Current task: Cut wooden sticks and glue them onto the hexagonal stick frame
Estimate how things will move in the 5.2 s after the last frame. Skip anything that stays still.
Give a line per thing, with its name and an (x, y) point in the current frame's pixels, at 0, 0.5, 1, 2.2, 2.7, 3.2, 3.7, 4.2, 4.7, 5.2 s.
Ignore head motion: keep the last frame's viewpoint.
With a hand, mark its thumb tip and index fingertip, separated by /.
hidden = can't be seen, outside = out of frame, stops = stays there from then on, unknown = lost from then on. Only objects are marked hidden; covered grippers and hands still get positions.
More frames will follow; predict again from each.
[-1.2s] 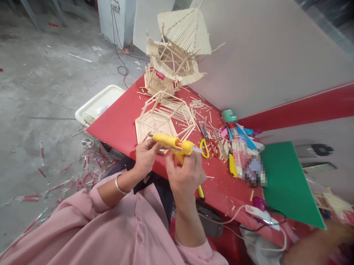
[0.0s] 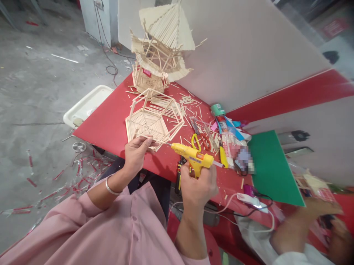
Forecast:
yellow hot glue gun: (194, 157) (191, 156) (194, 156) (211, 173) stops
left hand: (153, 138)/(152, 140) (151, 137)/(150, 140) (152, 137)/(151, 140) (151, 136)/(151, 139) (150, 136)/(150, 139) (151, 136)/(150, 140) (150, 136)/(150, 140) (150, 138)/(149, 141) (140, 137)/(132, 125) (143, 135)/(138, 131)
right hand: (192, 163)/(194, 166) (190, 163)/(193, 163) (185, 160)/(192, 165) (160, 145)/(166, 139) (160, 143)/(163, 142) stops

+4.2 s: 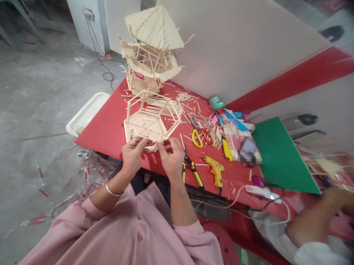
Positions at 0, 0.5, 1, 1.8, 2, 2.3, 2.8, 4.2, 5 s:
thin wooden stick: (151, 141) (146, 139) (148, 138) (149, 139) (151, 139) (148, 132) (148, 132) hidden hidden
left hand: (148, 138)/(148, 141) (139, 138)/(129, 128) (141, 136)/(136, 133) (141, 138)/(138, 135) (141, 139)/(136, 132) (136, 145)/(128, 132) (127, 148)/(134, 142) (124, 132)/(126, 126) (155, 162)/(158, 159)
right hand: (158, 141)/(161, 141) (159, 141)/(161, 141) (159, 141)/(162, 140) (162, 140)/(163, 139) (161, 141)/(164, 136) (162, 151)/(164, 144) (156, 157)/(155, 149) (150, 159)/(151, 149) (189, 180)/(183, 177)

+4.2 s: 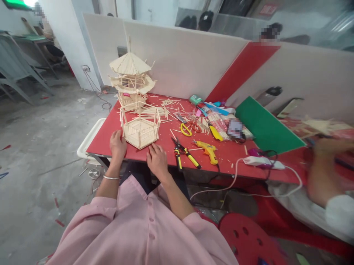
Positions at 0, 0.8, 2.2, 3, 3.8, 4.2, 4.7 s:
long wooden stick: hidden hidden hidden (178, 146) (154, 144) (141, 138) (140, 132)
left hand: (124, 137)/(125, 132) (152, 152)/(154, 151) (169, 145)/(172, 144) (169, 140)/(172, 140) (153, 147)/(155, 146) (130, 142)/(134, 142) (123, 134)/(127, 136)
right hand: (149, 153)/(148, 146) (181, 158)/(177, 158) (163, 109)/(163, 111) (190, 146)/(187, 148) (160, 151)/(158, 151) (151, 135)/(151, 142) (156, 132)/(157, 129)

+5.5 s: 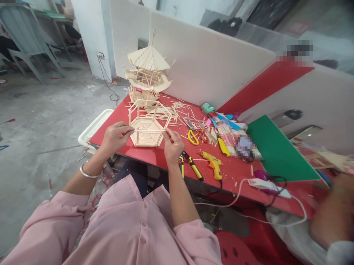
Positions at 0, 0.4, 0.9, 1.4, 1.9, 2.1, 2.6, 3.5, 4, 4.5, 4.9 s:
long wooden stick: (149, 131) (149, 130) (150, 131) (151, 130) (149, 131) (166, 143) (187, 141) (194, 146) (191, 148) (197, 150) (195, 150)
black and yellow cutting pliers: (187, 159) (187, 159) (187, 159) (187, 159) (187, 159) (187, 159) (193, 161) (182, 162) (179, 163) (186, 168) (184, 168)
left hand: (133, 130)/(135, 131) (132, 130)/(135, 132) (134, 130)/(136, 131) (135, 130)/(136, 130) (133, 132)/(135, 134) (147, 146)/(148, 148) (179, 149)/(178, 151) (179, 151)/(178, 154) (178, 150)/(178, 154) (183, 155)/(182, 159) (182, 155)/(178, 161)
right hand: (165, 131)/(164, 129) (165, 130)/(164, 129) (165, 131)/(163, 129) (166, 131)/(164, 129) (179, 140)/(177, 136) (181, 163)/(189, 157) (194, 175)/(193, 162) (183, 185)/(186, 161) (180, 186)/(179, 162) (184, 189)/(187, 163) (184, 188)/(186, 164)

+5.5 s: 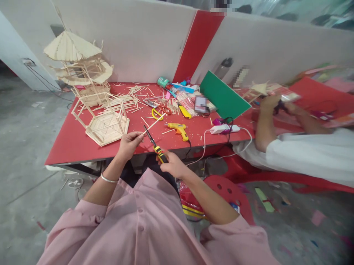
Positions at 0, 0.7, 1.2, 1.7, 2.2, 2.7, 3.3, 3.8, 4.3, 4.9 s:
long wooden stick: (152, 127) (136, 138) (140, 145) (139, 138) (139, 137) (144, 134) (143, 134) (141, 133) stops
black and yellow cutting pliers: (157, 149) (162, 140) (159, 145) (146, 130) stops
left hand: (144, 136)/(145, 137) (139, 126)/(147, 140) (144, 139)/(150, 142) (141, 138)/(141, 139) (143, 136)/(142, 138) (146, 134)/(146, 133) (146, 135)/(146, 134) (145, 135)/(145, 134) (144, 134)/(145, 133) (142, 134)/(142, 133)
right hand: (162, 168)/(154, 155) (170, 152)/(172, 134) (165, 156)/(167, 139) (149, 136)/(152, 130) (152, 139)/(154, 135) (158, 135)/(156, 134) (164, 135)/(162, 129) (162, 134)/(161, 129) (157, 133)/(161, 128) (149, 136)/(150, 134)

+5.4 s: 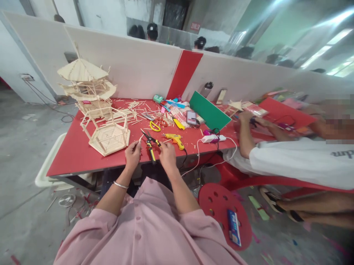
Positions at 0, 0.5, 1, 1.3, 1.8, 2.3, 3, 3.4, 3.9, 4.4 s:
long wooden stick: (139, 141) (139, 143) (140, 144) (140, 144) (140, 142) (141, 139) (143, 137) (148, 145) (157, 149) (153, 155)
yellow utility knife: (179, 124) (179, 124) (179, 124) (179, 124) (179, 124) (179, 124) (176, 121) (184, 141) (187, 160) (175, 145)
left hand: (141, 143)/(141, 143) (142, 143)/(142, 142) (144, 143)/(143, 142) (143, 143)/(143, 143) (142, 142)/(142, 142) (145, 138)/(144, 138) (147, 135)/(147, 134) (152, 143)/(152, 144) (162, 150)/(160, 156) (154, 156)/(158, 155)
right hand: (163, 149)/(158, 143) (155, 142)/(152, 139) (156, 128)/(155, 126) (162, 122)/(161, 121) (158, 140)/(155, 139) (167, 135)/(165, 134) (175, 124)/(180, 122) (182, 142)/(179, 135) (171, 161)/(172, 159) (157, 150)/(161, 147)

